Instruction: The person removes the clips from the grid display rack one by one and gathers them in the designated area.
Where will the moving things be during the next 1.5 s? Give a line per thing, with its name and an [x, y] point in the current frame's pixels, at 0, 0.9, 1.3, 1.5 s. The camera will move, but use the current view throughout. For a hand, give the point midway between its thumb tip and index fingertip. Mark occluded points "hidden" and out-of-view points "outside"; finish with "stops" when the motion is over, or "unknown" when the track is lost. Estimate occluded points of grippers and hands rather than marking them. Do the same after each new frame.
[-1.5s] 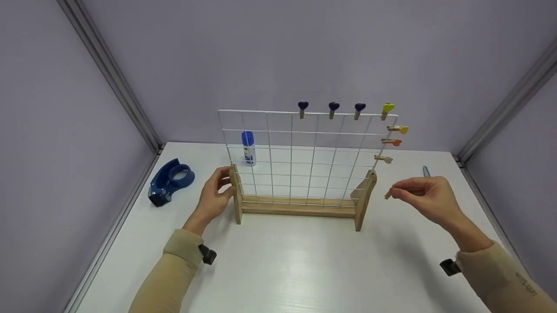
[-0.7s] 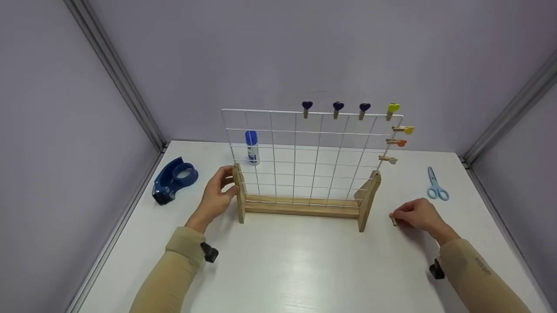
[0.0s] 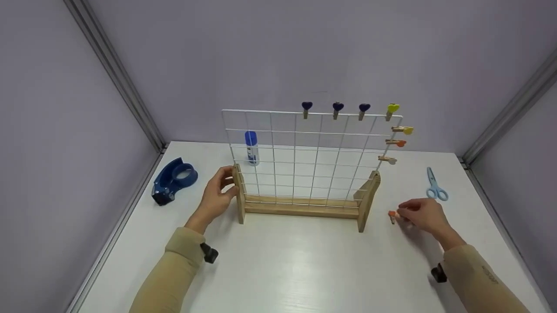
right hand: [398, 208] [426, 161] [422, 135] [410, 122]

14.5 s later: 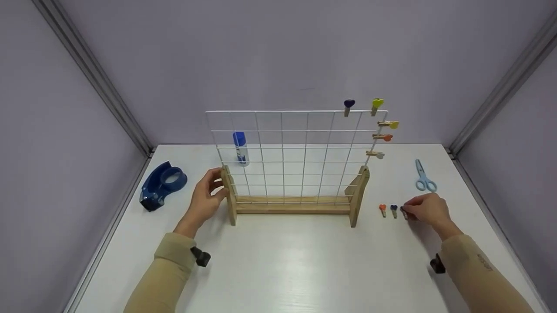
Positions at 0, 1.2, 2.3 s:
right hand: [404, 206] [416, 167] [376, 98]

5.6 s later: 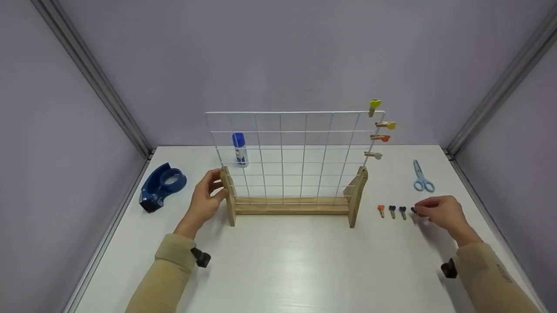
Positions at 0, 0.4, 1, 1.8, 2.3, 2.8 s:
right hand: [415, 206] [414, 207] [415, 206] [416, 184] [413, 143] [393, 111]

